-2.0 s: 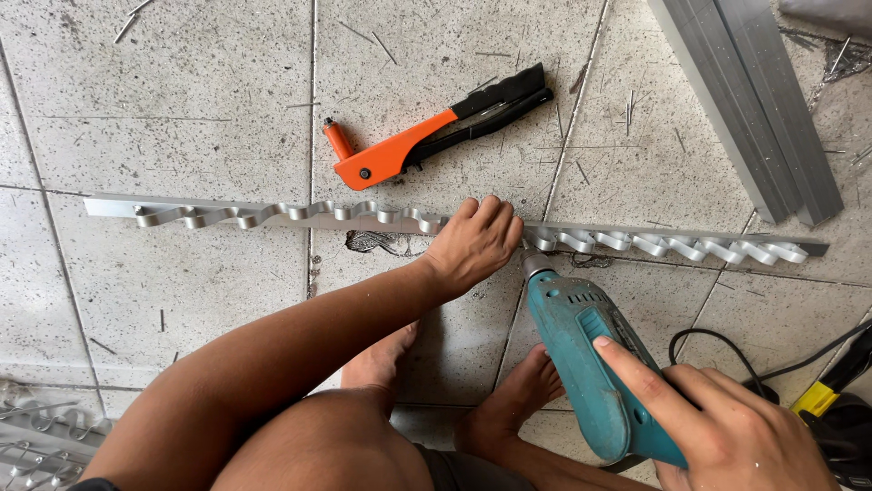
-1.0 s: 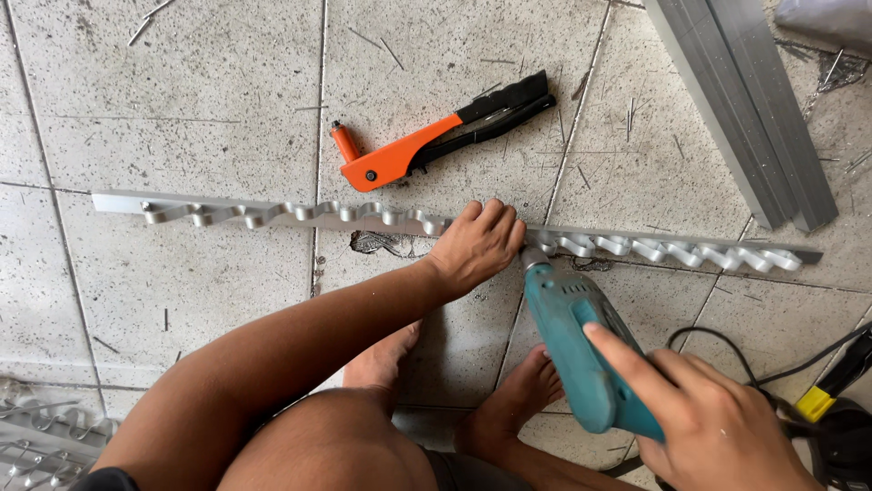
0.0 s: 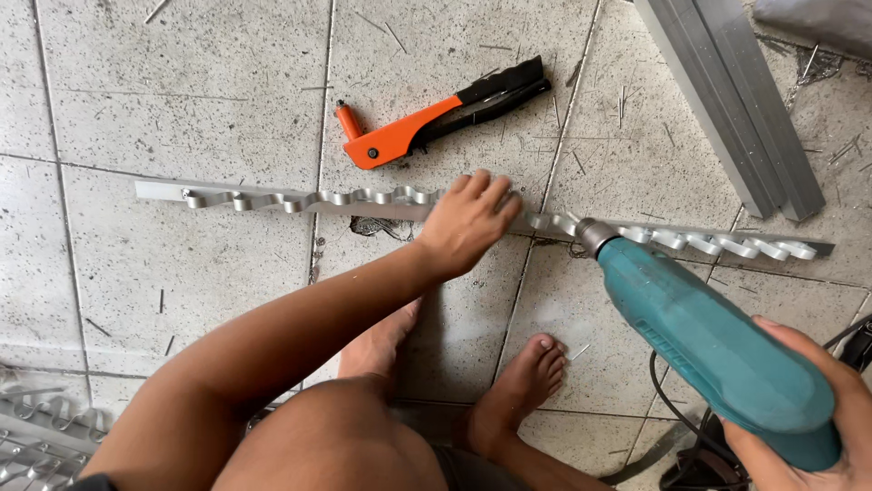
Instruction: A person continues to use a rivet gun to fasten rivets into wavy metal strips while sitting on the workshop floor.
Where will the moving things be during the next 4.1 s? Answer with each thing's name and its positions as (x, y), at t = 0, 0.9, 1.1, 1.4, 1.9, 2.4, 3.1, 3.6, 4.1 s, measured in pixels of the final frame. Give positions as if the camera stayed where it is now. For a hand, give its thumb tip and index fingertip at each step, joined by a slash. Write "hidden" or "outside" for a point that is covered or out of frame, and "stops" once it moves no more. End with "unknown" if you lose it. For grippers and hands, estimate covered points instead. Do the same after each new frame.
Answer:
teal electric drill: (708, 344) (653, 348) (648, 348) (639, 349) (631, 363) (632, 350) (635, 347) (626, 312) (608, 307)
aluminium bar with wavy metal strip: (450, 211) (473, 207) (450, 199) (443, 183) (463, 207) (458, 197) (462, 207) (451, 208) (443, 206)
left hand: (494, 218)/(511, 200) (491, 204)/(494, 208) (484, 200)/(490, 199) (391, 198)/(418, 159) (397, 193)/(404, 184) (413, 214)/(398, 185) (484, 206)/(491, 197) (488, 211)/(474, 213) (487, 211)/(471, 213)

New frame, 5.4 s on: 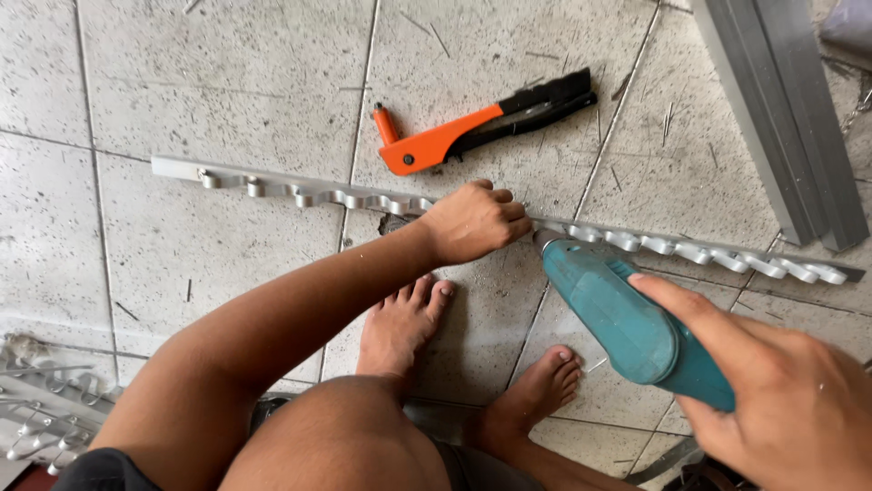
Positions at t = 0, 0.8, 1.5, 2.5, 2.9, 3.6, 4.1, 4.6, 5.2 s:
teal electric drill: (616, 315) (603, 329) (605, 330) (605, 328) (598, 328) (608, 304) (744, 395) (727, 416) (677, 408)
aluminium bar with wavy metal strip: (477, 215) (477, 214) (474, 213) (476, 212) (477, 215) (480, 209) (511, 231) (546, 237) (530, 253)
left hand: (520, 227)/(511, 227) (518, 225)/(511, 227) (517, 226)/(512, 228) (516, 226)/(512, 228) (514, 226)/(511, 228) (514, 227)/(514, 227) (555, 247)/(557, 232) (525, 239)/(547, 212) (518, 265)/(521, 247)
right hand: (694, 395)/(651, 275) (692, 437)/(620, 293) (694, 429)/(624, 296) (698, 425)/(621, 295) (685, 421)/(621, 297) (671, 402)/(635, 281) (820, 411)/(761, 441) (747, 477)/(773, 400) (716, 467)/(724, 393)

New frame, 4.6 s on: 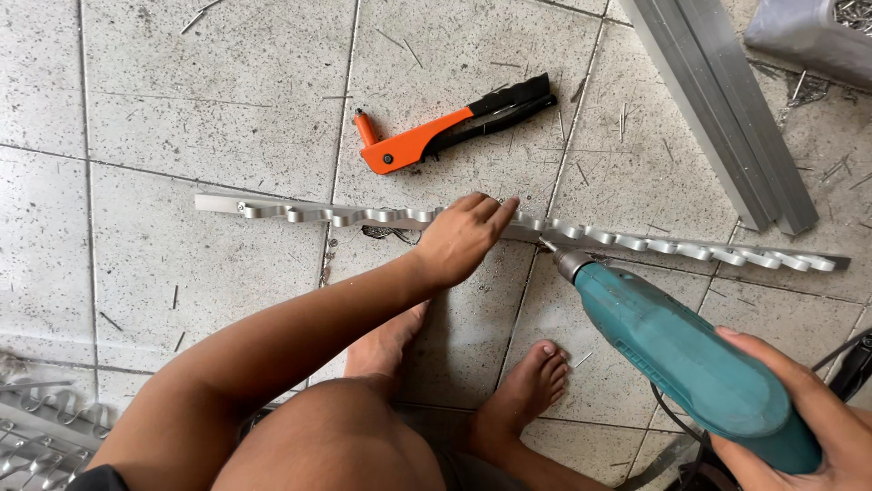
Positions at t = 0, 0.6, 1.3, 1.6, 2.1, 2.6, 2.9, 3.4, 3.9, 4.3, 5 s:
teal electric drill: (685, 355) (641, 354) (600, 315) (601, 314) (568, 300) (561, 303) (558, 314) (561, 308) (670, 314) (652, 326) (612, 331)
aluminium bar with wavy metal strip: (515, 225) (501, 239) (494, 234) (494, 233) (493, 232) (492, 232) (492, 233) (491, 237) (514, 232) (522, 237) (526, 245)
left hand: (496, 228)/(514, 202) (491, 251)/(492, 234) (477, 240)/(485, 231) (477, 240)/(485, 231) (480, 241)/(486, 233) (480, 242)/(485, 233) (480, 239)/(483, 236) (478, 242)/(487, 232) (513, 248)/(522, 231) (499, 246)/(504, 233) (493, 250)/(492, 243)
right hand: (711, 410)/(722, 332) (682, 406)/(679, 331) (644, 382)/(631, 295) (649, 386)/(629, 289) (647, 374)/(583, 265) (640, 384)/(575, 268) (640, 399)/(571, 280) (625, 383)/(570, 275) (699, 401)/(714, 299) (696, 393)/(698, 302) (660, 393)/(639, 304)

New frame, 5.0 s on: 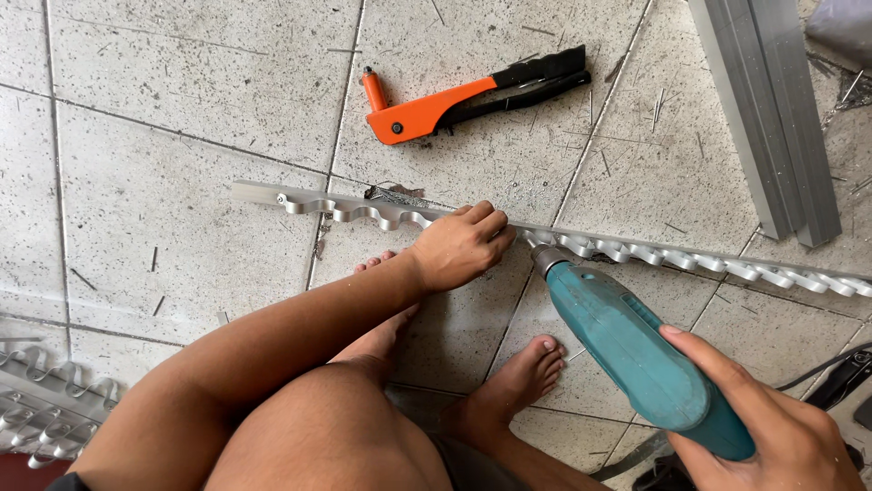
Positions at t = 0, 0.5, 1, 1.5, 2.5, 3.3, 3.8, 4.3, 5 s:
teal electric drill: (632, 348) (621, 342) (616, 346) (619, 347) (610, 337) (587, 339) (586, 347) (594, 338) (646, 368)
right hand: (676, 419)/(666, 324) (671, 423)/(656, 314) (693, 421)/(642, 327) (687, 417)/(654, 332) (687, 429)/(638, 300) (597, 440)/(600, 312) (677, 464)/(599, 310) (692, 446)/(604, 306) (707, 471)/(686, 337)

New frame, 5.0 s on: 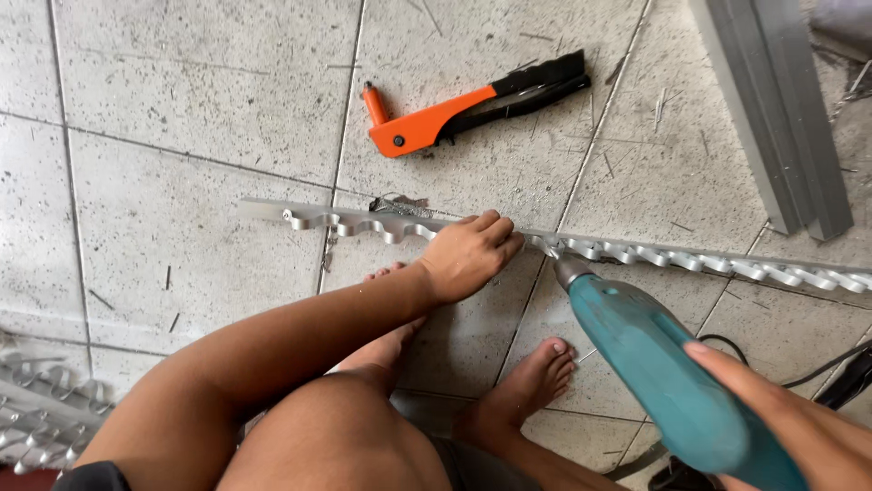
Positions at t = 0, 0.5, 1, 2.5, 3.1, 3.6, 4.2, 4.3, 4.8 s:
teal electric drill: (657, 371) (652, 373) (615, 367) (593, 355) (578, 351) (564, 349) (561, 351) (558, 332) (700, 355)
aluminium bar with wavy metal strip: (561, 245) (595, 244) (582, 251) (574, 247) (581, 242) (580, 239) (579, 238) (581, 232) (619, 245)
left hand: (510, 248)/(516, 241) (504, 247)/(513, 230) (495, 251)/(495, 239) (486, 245)/(489, 240) (486, 244)/(489, 238) (484, 240)/(491, 235) (482, 242)/(492, 231) (485, 242)/(494, 232) (529, 245)/(537, 234)
right hand: (721, 473)/(696, 340) (711, 443)/(693, 359) (679, 432)/(649, 349) (668, 410)/(621, 336) (612, 446)/(589, 318) (579, 428)/(565, 313) (567, 427)/(553, 314) (605, 440)/(565, 308) (720, 432)/(754, 338)

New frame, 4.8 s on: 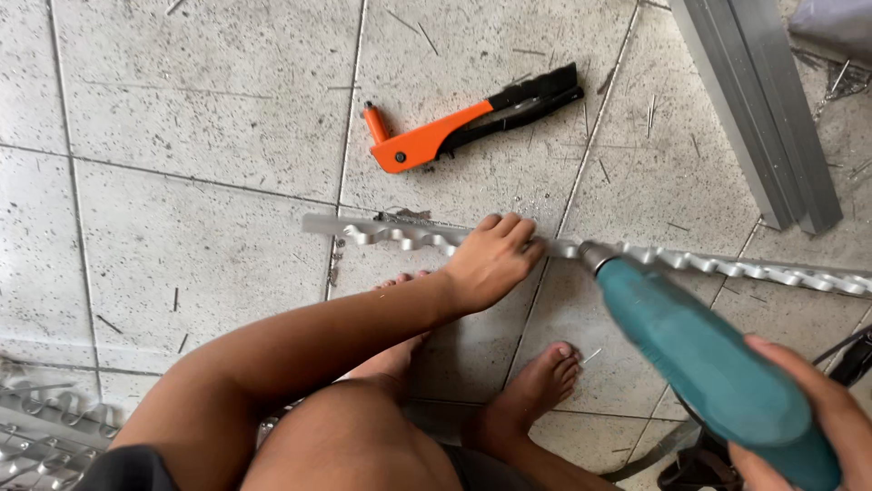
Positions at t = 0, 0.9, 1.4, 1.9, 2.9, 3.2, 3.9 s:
teal electric drill: (702, 357) (626, 362) (619, 355) (610, 357) (583, 366) (577, 365) (569, 352)
left hand: (529, 256)/(536, 244) (496, 258)/(499, 253) (496, 258)/(498, 253) (497, 258)/(500, 251) (495, 256)/(500, 249) (495, 255)/(499, 250) (494, 259)/(507, 243)
right hand: (725, 432)/(751, 339) (679, 439)/(670, 348) (669, 431)/(659, 342) (669, 431)/(639, 342) (639, 422)/(590, 334) (622, 422)/(584, 336) (634, 458)/(574, 330)

